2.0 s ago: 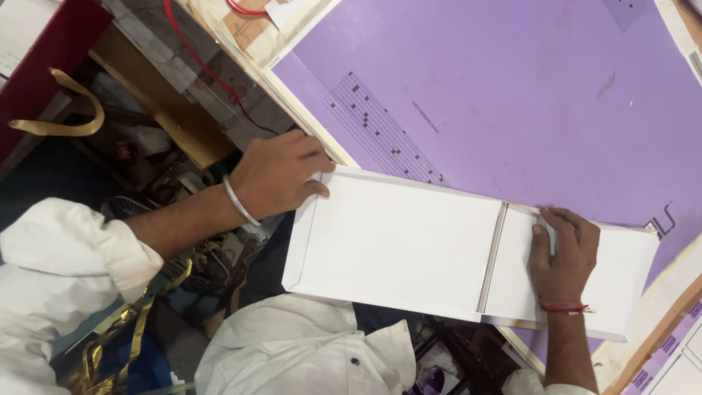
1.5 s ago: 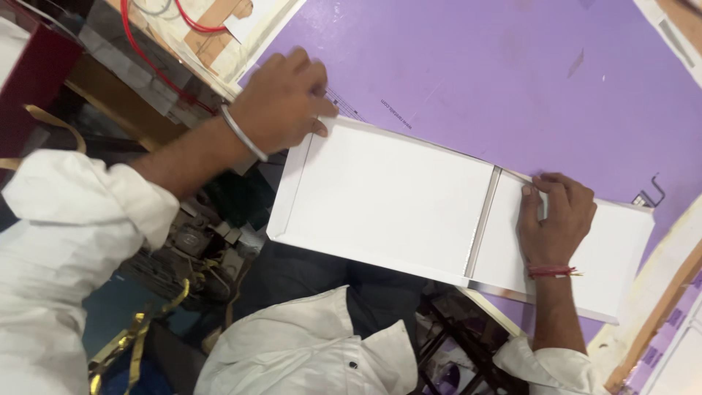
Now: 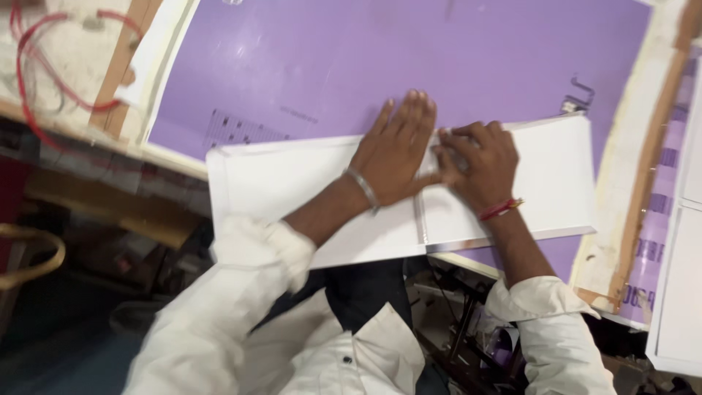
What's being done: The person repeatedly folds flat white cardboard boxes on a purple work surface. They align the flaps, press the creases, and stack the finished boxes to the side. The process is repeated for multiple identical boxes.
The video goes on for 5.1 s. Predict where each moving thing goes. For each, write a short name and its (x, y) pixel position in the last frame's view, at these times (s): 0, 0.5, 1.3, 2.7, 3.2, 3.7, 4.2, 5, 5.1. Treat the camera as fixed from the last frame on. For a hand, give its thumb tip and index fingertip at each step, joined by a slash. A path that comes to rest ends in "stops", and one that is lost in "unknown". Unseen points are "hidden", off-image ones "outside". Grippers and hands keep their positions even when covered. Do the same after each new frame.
white cardboard folding cover: (404, 206) (406, 196) (408, 193) (389, 198) (392, 200) (385, 196) (391, 199) (403, 241) (375, 266)
left hand: (446, 189)/(427, 114) (366, 177)/(305, 120) (233, 186)/(220, 147) (442, 177)/(449, 120) (455, 174)/(460, 115) (545, 209)/(526, 116) (415, 244)/(432, 233) (369, 301)/(380, 287) (319, 309)/(340, 310)
right hand: (442, 147)/(444, 139) (442, 144)/(446, 142) (444, 141)/(447, 138) (449, 138)/(469, 95) (535, 136)/(559, 99) (519, 145)/(520, 109) (513, 177)/(525, 145) (520, 239)/(525, 221) (455, 222)/(458, 204)

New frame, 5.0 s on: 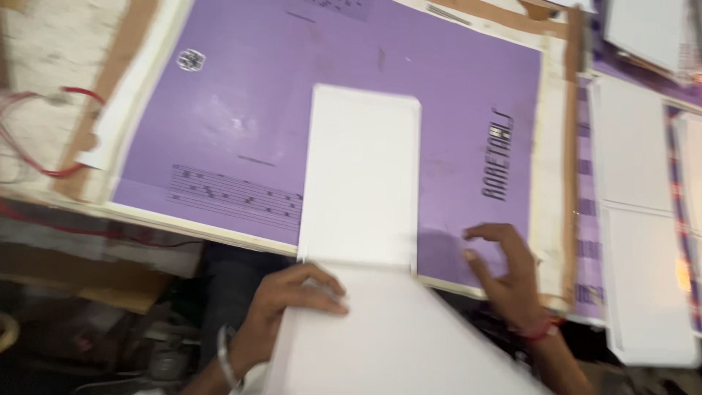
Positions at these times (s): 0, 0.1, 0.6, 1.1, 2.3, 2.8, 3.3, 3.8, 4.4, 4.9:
white cardboard folding cover: (358, 267) (338, 294) (332, 300) (328, 300) (328, 314) (328, 312) (331, 323) (331, 338) (315, 333) (342, 251)
left hand: (331, 328)/(341, 314) (282, 343)/(305, 342) (276, 204)/(261, 154) (284, 192)/(293, 129) (291, 191)/(307, 115) (310, 186)/(297, 129) (302, 189)/(295, 162) (365, 208)/(347, 160) (227, 360)/(229, 301) (258, 281)/(263, 242)
right hand: (466, 253)/(468, 236) (409, 245)/(409, 228) (367, 222)/(358, 214) (366, 224)/(362, 215) (379, 199)/(386, 147) (379, 199)/(383, 154) (381, 203)/(382, 173) (384, 210)/(381, 190) (384, 215)/(393, 180) (427, 216)/(424, 196)

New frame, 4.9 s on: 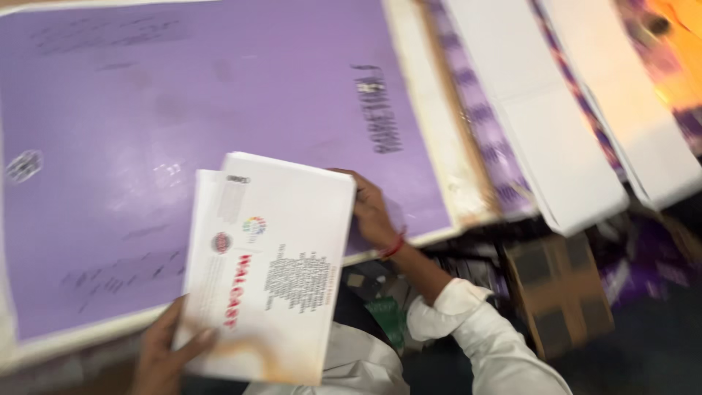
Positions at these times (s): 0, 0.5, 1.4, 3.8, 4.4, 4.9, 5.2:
white cardboard folding cover: (269, 269) outside stops
white cardboard folding cover: (524, 93) (524, 93) (530, 114) outside (295, 190) (283, 209) (282, 212)
left hand: (213, 330)/(204, 292) (336, 231)/(342, 194) (354, 248)/(358, 230) (387, 333)/(388, 322) (241, 174)/(209, 86) (231, 205)/(213, 167) (233, 201)/(215, 162)
right hand: (335, 195)/(327, 176) (530, 214)/(548, 211) (612, 195)/(589, 186) outside (442, 214)/(450, 195) (359, 197)/(376, 143) (284, 189)/(270, 145)

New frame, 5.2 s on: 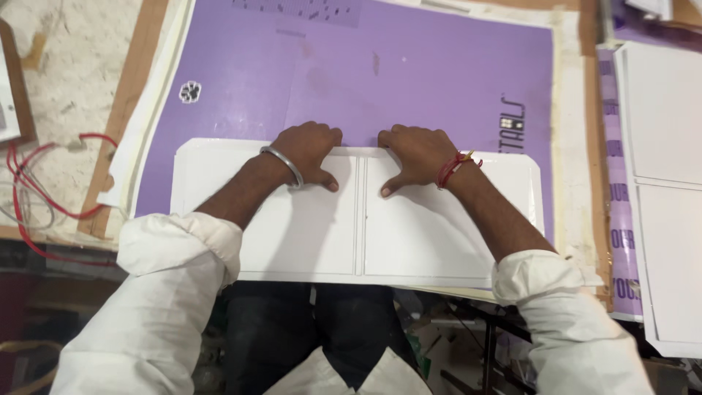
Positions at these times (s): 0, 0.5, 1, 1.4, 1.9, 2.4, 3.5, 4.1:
white cardboard folding cover: (362, 215) (361, 232) (365, 231) (363, 234) (356, 234) (351, 239) (350, 233) (393, 181)
left hand: (337, 190)/(335, 148) (342, 223)/(328, 174) (291, 213)/(272, 171) (249, 198)/(192, 159) (424, 203)/(398, 148) (412, 229)/(394, 166) (303, 271)/(291, 263) (363, 206)/(341, 173)
right hand: (386, 196)/(388, 151) (386, 198)/(384, 173) (387, 195)/(386, 176) (388, 195)/(384, 179) (400, 205)/(404, 169) (449, 217)/(478, 162) (460, 240)/(472, 189) (441, 270)/(436, 260)

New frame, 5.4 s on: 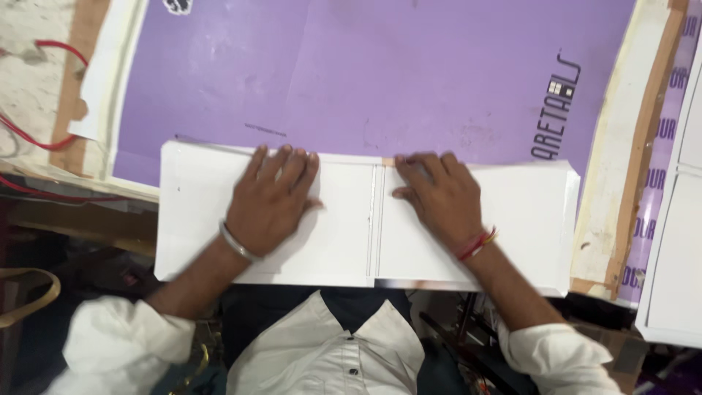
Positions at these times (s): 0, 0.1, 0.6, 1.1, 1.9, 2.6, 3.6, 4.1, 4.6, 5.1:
white cardboard folding cover: (371, 219) (370, 223) (373, 224) (364, 219) (359, 221) (351, 216) (411, 182) (376, 253) (342, 316) (341, 317)
left hand: (320, 201)/(313, 158) (330, 216)/(313, 160) (251, 207)/(189, 146) (419, 209)/(402, 148) (402, 225)/(397, 148) (521, 244)/(513, 160) (403, 248)/(413, 244) (331, 346)/(343, 332) (300, 238)/(299, 221) (329, 185)/(317, 141)
right hand: (394, 195)/(398, 165) (396, 187)/(398, 163) (401, 180)/(399, 162) (410, 176)/(409, 165) (490, 201)/(522, 157) (515, 211)/(530, 176) (542, 258)/(554, 229) (505, 233)/(510, 209) (375, 220)/(364, 210) (377, 218)/(363, 209)

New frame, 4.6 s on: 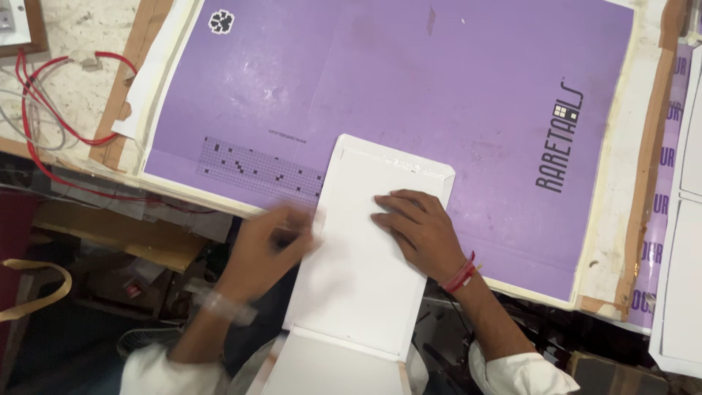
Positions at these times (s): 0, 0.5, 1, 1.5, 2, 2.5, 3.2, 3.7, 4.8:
white cardboard folding cover: (351, 324) (350, 325) (351, 326) (351, 325) (339, 331) (347, 334) (356, 352) (350, 340) (356, 339)
left hand: (314, 242)/(313, 226) (345, 193)/(335, 151) (346, 188)/(335, 146) (345, 193)/(336, 150) (342, 195)/(342, 150) (345, 179)/(346, 155) (395, 241)/(373, 174) (326, 177)/(326, 181) (290, 290)/(296, 238)
right hand: (387, 230)/(376, 219) (389, 228)/(376, 218) (390, 226)/(380, 216) (431, 211)/(455, 187) (429, 222)/(453, 197) (426, 213)/(442, 183) (426, 220)/(429, 204) (428, 221)/(437, 201) (441, 227)/(435, 220)

